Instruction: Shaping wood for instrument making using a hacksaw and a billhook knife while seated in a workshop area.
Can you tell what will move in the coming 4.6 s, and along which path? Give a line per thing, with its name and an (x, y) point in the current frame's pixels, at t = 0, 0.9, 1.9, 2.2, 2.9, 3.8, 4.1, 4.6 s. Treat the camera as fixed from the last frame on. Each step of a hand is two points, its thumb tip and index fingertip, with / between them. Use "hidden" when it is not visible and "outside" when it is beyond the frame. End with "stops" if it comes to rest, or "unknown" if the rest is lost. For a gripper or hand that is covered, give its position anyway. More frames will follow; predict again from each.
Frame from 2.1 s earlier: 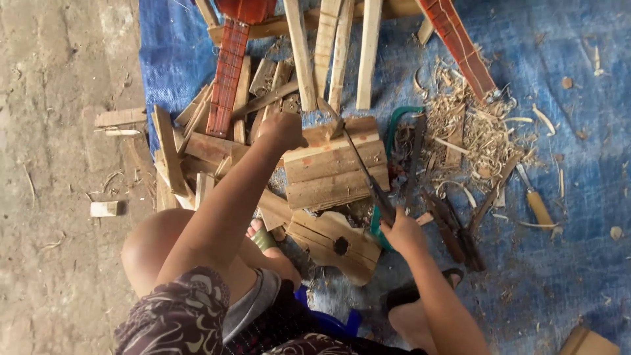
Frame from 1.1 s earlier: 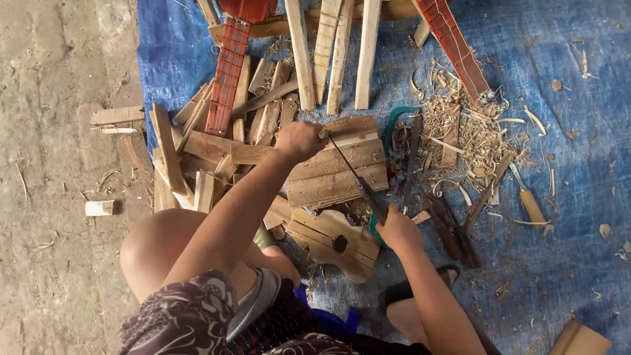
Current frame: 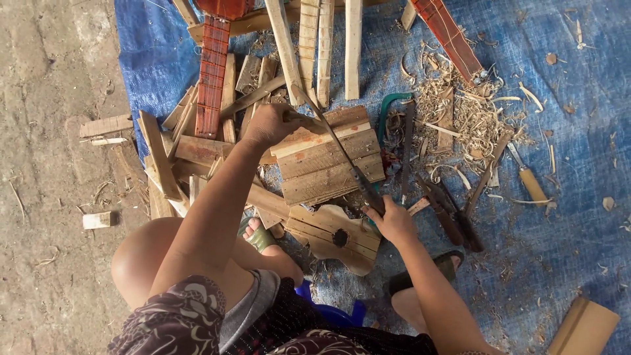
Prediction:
long-handled billhook knife: (358, 176) (354, 166) (361, 176) (380, 159) (373, 156) (368, 176) (380, 151) (363, 174)
left hand: (300, 123)/(296, 117) (299, 129)/(294, 123) (300, 138)/(296, 134) (302, 133)/(297, 129) (301, 122)/(298, 124) (308, 123)/(298, 124) (307, 124)/(298, 125) (299, 124)/(295, 126)
right hand: (368, 208)/(379, 206) (367, 205)/(381, 199) (376, 207)/(384, 206) (386, 196)/(400, 189) (380, 194)/(392, 190) (382, 195)/(381, 209) (388, 190)/(401, 183) (378, 199)/(385, 206)

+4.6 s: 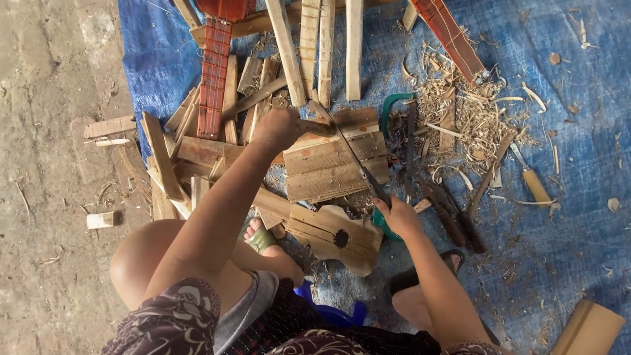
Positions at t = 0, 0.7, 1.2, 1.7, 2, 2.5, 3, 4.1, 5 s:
long-handled billhook knife: (365, 175) (359, 173) (368, 152) (364, 176) (368, 155) (368, 166) (386, 147) (370, 169) (378, 170)
small whittled wood piece: (315, 127) (320, 131) (317, 132) (325, 129) (327, 127) (328, 126) (324, 125) (331, 129) (335, 127)
left hand: (300, 125)/(297, 127) (316, 142)/(309, 136) (317, 135)/(307, 139) (321, 142)/(313, 143) (324, 143)/(314, 144) (323, 141)/(312, 144) (319, 133)/(311, 135) (320, 135)/(313, 138) (322, 137)/(317, 141)
right hand: (379, 200)/(386, 206) (374, 204)/(386, 203) (382, 195)/(392, 193) (377, 200)/(381, 203) (382, 195)/(393, 192) (378, 196)/(393, 195) (394, 190)/(407, 186) (381, 199)/(396, 197) (386, 201)/(404, 197)

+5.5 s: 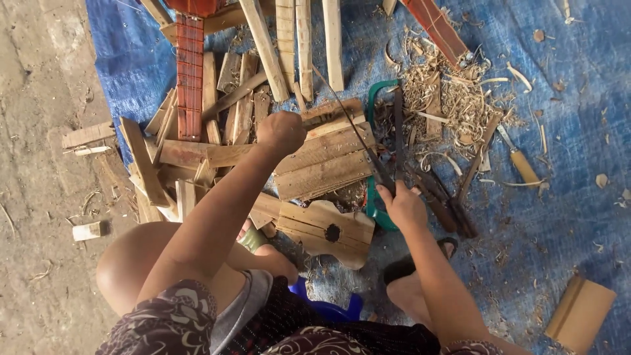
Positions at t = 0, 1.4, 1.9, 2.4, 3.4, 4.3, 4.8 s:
long-handled billhook knife: (373, 158) (458, 186) stops
guitar-shaped wooden body with sound hole: (326, 232) (326, 232) (326, 232) (326, 232) (324, 229) (334, 262) (334, 262)
left hand: (299, 133)/(293, 135) (266, 215)/(258, 211) (253, 216)/(242, 214) (247, 213)/(235, 212) (221, 192)/(217, 177) (232, 201)/(228, 186) (229, 199)/(229, 186)
right hand: (378, 187)/(392, 195) (420, 176)/(430, 160) (368, 121)/(363, 106) (380, 136)/(392, 122) (310, 234)/(320, 198) (315, 236)/(320, 213) (322, 232)/(322, 209)

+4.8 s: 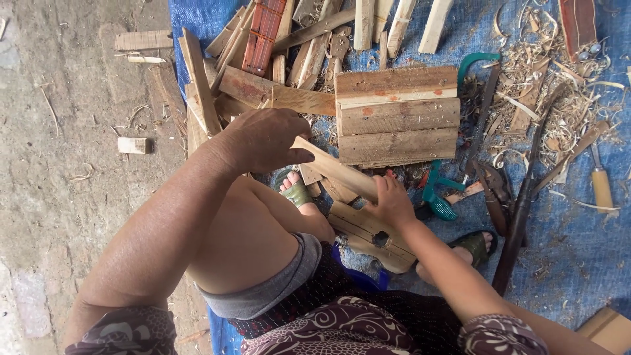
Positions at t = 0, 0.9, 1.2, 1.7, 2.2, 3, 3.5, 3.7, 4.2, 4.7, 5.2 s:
long flat wooden slat: (337, 171) (365, 115) (371, 128) (365, 114) (382, 114) (358, 91) (269, 93) (259, 101) stops
short flat wooden piece: (340, 191) (340, 191) (340, 191) (340, 191) (340, 191) (364, 167) (416, 146) stops
wooden-handled chisel: (494, 207) (494, 207) (494, 207) (494, 207) (494, 207) (494, 207) (494, 207) (494, 207) (494, 207) (493, 188) (479, 163)
left hand: (313, 155)/(311, 139) (315, 156)/(307, 138) (315, 157)/(309, 139) (355, 182)/(361, 159) (375, 129)/(369, 116) (337, 76)/(331, 89) (238, 59)/(228, 66) (225, 74)/(224, 77) (231, 56)/(203, 30) (262, 73)/(241, 51) (409, 151)/(423, 143)
right hand: (367, 203)/(373, 180) (373, 170)/(359, 167) (375, 172)/(377, 172) (362, 167)/(354, 159) (380, 182)/(375, 187) (375, 173)/(374, 164) (437, 129)/(449, 114) (465, 165)/(470, 162) (482, 212)/(499, 208) (483, 196)/(485, 189) (492, 157)/(470, 145)

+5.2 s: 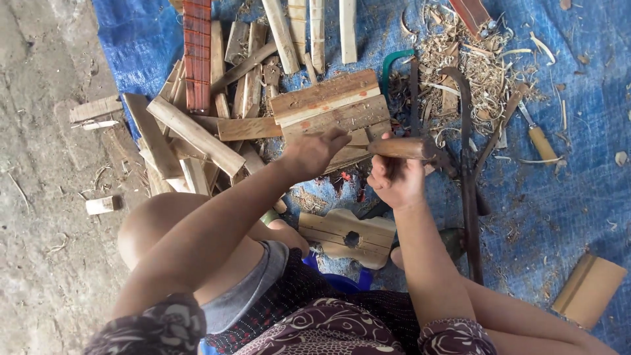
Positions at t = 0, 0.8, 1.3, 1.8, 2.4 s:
wooden-handled chisel: (394, 148) (328, 129) (333, 134) (338, 145) (342, 146)
left hand: (333, 152)/(346, 142) (332, 146)/(338, 123) (327, 152)/(348, 133) (338, 159)/(353, 140) (336, 157)/(354, 144)
right hand: (409, 140)/(385, 134) (375, 159)/(373, 151) (389, 172)/(386, 169) (438, 200)/(457, 200) (452, 193)/(471, 186)

